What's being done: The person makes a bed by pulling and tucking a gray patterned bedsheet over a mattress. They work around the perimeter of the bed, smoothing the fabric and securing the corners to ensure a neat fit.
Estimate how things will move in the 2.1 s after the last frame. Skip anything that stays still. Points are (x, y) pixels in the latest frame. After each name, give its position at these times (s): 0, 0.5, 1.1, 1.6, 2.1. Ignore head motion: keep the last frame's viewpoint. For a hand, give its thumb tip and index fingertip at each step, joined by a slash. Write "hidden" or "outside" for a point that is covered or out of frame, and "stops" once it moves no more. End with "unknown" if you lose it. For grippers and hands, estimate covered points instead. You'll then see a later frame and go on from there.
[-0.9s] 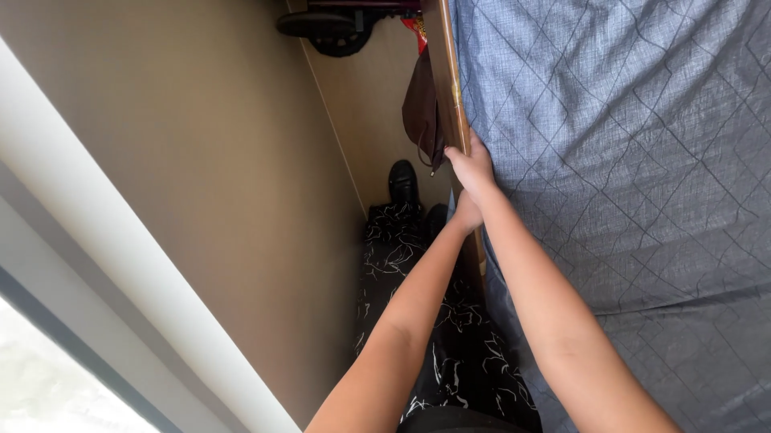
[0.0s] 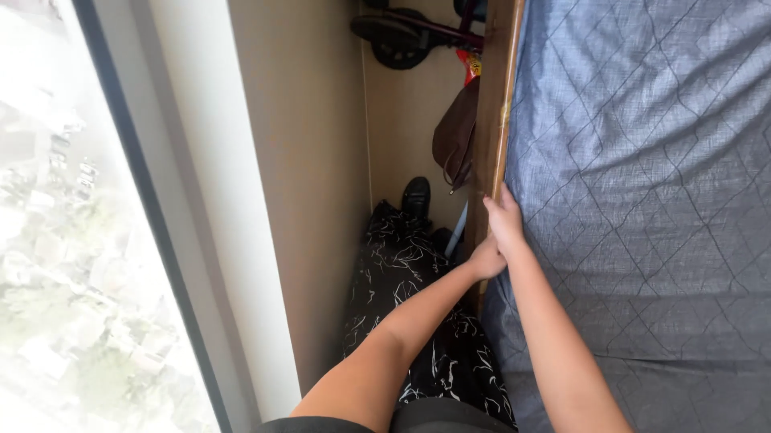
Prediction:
gray patterned bedsheet: (644, 223) (657, 246) (646, 227) (630, 219) (651, 187)
left hand: (515, 249)/(512, 224) (517, 305)/(517, 279) (513, 311)/(503, 265) (510, 326)/(509, 280) (518, 319)/(508, 273)
right hand: (484, 199)/(498, 182) (483, 255)/(498, 231) (482, 265)/(505, 241) (481, 272)/(504, 256) (490, 239)/(492, 235)

